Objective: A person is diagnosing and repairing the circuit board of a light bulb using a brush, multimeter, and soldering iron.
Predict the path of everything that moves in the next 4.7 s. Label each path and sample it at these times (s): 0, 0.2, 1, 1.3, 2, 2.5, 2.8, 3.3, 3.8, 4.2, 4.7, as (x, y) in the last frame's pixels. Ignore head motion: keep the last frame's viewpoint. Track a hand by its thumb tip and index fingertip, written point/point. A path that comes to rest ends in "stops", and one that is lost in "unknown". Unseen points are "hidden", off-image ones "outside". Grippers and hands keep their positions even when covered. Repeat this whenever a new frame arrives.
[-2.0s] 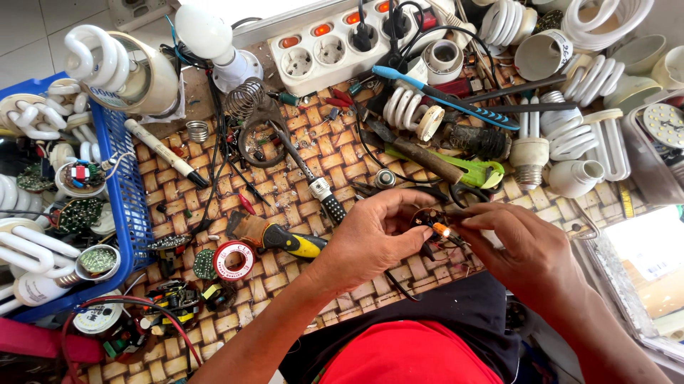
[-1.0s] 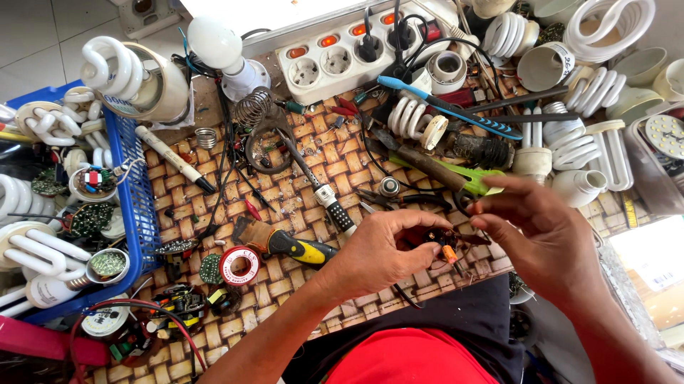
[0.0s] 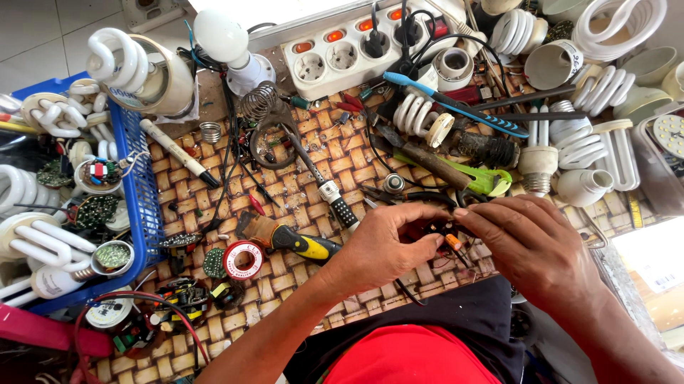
small round circuit board with orange capacitor: (442, 234) (439, 227) (425, 229) (422, 217) (426, 209) (426, 209) (425, 214) (418, 207) (411, 204) stops
red alligator clip lead: hidden hidden hidden (441, 51) (540, 216) (507, 218) (491, 214) (488, 189) (505, 208) (466, 218) (447, 223)
left hand: (442, 236)/(456, 221) (437, 230)/(448, 215) (426, 238)/(437, 216) (423, 221)/(430, 198) (427, 210)/(433, 196) (425, 212)/(435, 200) (445, 229)/(442, 211) (436, 211)/(434, 208) (427, 204)/(424, 202) (421, 201)/(425, 212) (431, 214)/(432, 204)
right hand: (496, 232)/(462, 213) (489, 220)/(471, 209) (384, 154)/(399, 168) (418, 112)/(404, 125) (495, 213)/(487, 202) (470, 221)/(469, 210) (458, 216)/(463, 216) (456, 215)/(454, 192) (480, 227)/(486, 174) (458, 232)/(449, 188) (450, 236)/(438, 204)

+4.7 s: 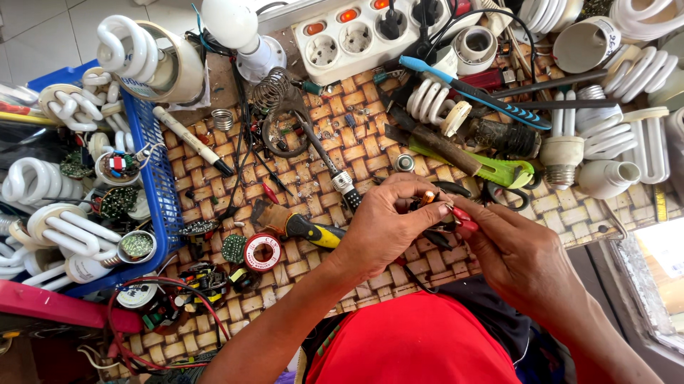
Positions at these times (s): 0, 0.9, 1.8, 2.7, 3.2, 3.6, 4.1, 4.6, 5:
small round circuit board with orange capacitor: (425, 203) (425, 204) (422, 205) (422, 203) (418, 208) (415, 212) (416, 211) (426, 213) (428, 215)
red alligator clip lead: (463, 219) (475, 221) (476, 213) (471, 204) (465, 203) (458, 206) (457, 205) (458, 207) (443, 199)
left hand: (447, 208)/(449, 198) (452, 209)/(454, 201) (447, 209)/(450, 198) (443, 205)/(446, 196) (444, 208)/(448, 197) (442, 212)/(444, 200) (441, 209)/(443, 198) (456, 219)/(454, 189) (462, 221)/(449, 214)
right hand: (465, 231)/(454, 199) (476, 216)/(468, 202) (472, 209)/(464, 202) (473, 215)/(465, 190) (473, 205)/(464, 195) (460, 203)/(457, 200) (460, 210)/(455, 193) (466, 217)/(466, 181) (468, 224)/(447, 192)

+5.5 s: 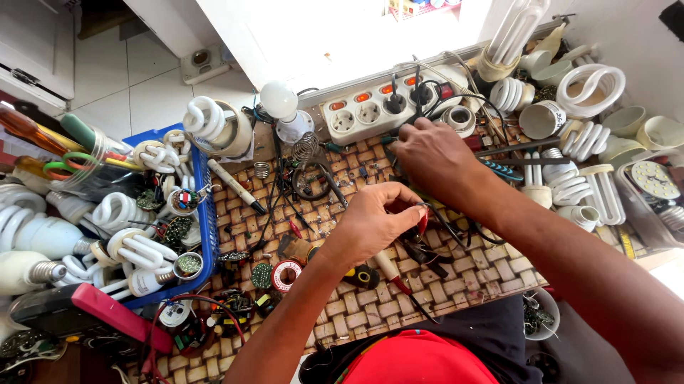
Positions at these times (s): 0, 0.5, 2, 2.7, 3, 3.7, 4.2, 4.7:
red alligator clip lead: (423, 221) (422, 220) (415, 220) (409, 218) stops
black power plug with cord: hidden hidden (427, 114) (365, 106) (364, 112) stops
left hand: (426, 211)/(424, 215) (425, 213)/(425, 208) (418, 209)/(420, 207) (409, 205)/(414, 206) stops
right hand: (411, 162)/(403, 154) (427, 150)/(414, 149) (440, 92)/(447, 103) (362, 105)/(361, 97) (363, 105)/(358, 100) (361, 107)/(357, 99) stops

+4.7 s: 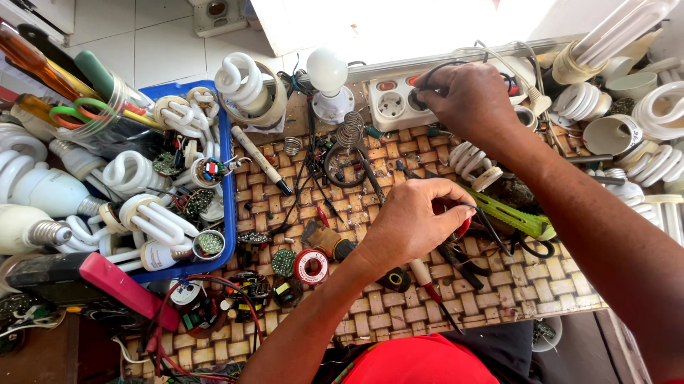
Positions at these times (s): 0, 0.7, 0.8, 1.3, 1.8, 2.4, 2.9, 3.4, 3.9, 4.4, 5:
small round circuit board with orange capacitor: hidden hidden hidden hidden hidden (488, 223) (498, 226) (489, 214) (482, 205) (479, 203) (475, 203)
red alligator clip lead: (463, 226) (464, 225) (464, 224) (464, 221) (468, 222) (519, 217) (545, 212) (546, 215) (547, 219) (531, 220) hidden
black power plug with cord: (420, 99) (420, 100) (419, 99) (432, 90) (489, 147) (494, 164) stops
left hand: (468, 209)/(473, 210) (471, 210)/(474, 209) (471, 210)/(474, 209) (469, 207)/(472, 207) (477, 205)/(477, 201) (464, 180)/(465, 195) (485, 206)/(509, 209) (477, 193)/(492, 194) (469, 190)/(485, 188) (465, 188)/(483, 185) (461, 192)/(474, 185)
right hand: (418, 94)/(417, 84) (416, 96)/(414, 92) (415, 97)/(414, 93) (439, 82)/(435, 73) (506, 161)/(504, 149) (544, 208)/(533, 205) (568, 199)/(556, 195) (543, 235)/(538, 214) (566, 204)/(562, 203) (532, 228)/(528, 211) (529, 227)/(526, 225)

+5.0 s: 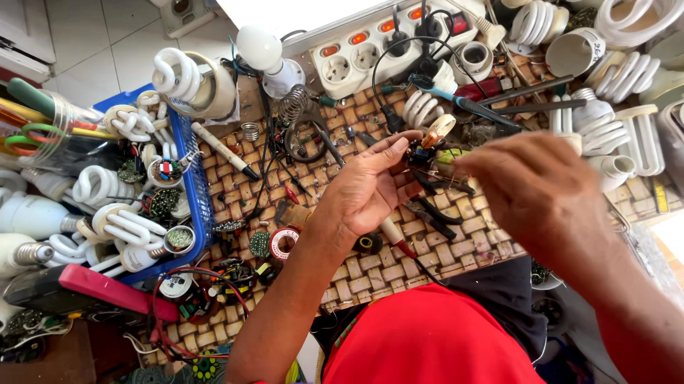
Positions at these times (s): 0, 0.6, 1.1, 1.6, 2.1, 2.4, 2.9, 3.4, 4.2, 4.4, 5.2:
small round circuit board with orange capacitor: (422, 153) (428, 160) (437, 163) (439, 163) (440, 165) (416, 156) (418, 164) (425, 168) (423, 177) (424, 169) (426, 170)
left hand: (405, 144)/(419, 134) (412, 154)/(424, 142) (419, 158)/(432, 143) (422, 161)/(430, 139) (425, 166)/(430, 143) (398, 144)/(418, 136) (404, 145)/(430, 148) (410, 147)/(437, 150) (414, 156)/(438, 158) (410, 151)/(431, 146) (408, 157)/(432, 153)
right hand: (465, 166)/(460, 165) (437, 195)/(436, 182) (450, 189)/(449, 183) (437, 203)/(445, 195) (446, 192)/(452, 186) (433, 225)/(440, 182) (445, 171)/(455, 155) (457, 172)/(461, 161) (463, 170)/(462, 159) (456, 167)/(468, 129) (468, 166)/(465, 169)

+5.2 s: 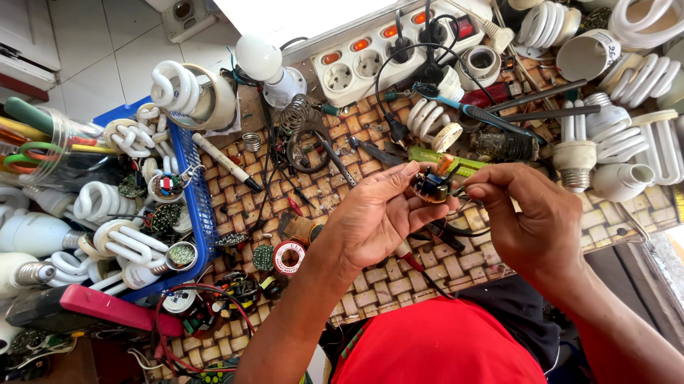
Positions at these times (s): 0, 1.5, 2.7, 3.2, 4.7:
small round circuit board with orange capacitor: (434, 185) (443, 203) (351, 264) (350, 272) (352, 261)
left hand: (415, 171)/(440, 166) (466, 212)/(458, 173) (364, 278)/(341, 250) (353, 282)/(337, 270) (354, 286)/(364, 244)
right hand: (478, 181)/(475, 184) (482, 168)/(478, 199) (390, 265)/(392, 260) (393, 269)/(393, 268) (370, 224)/(366, 232)

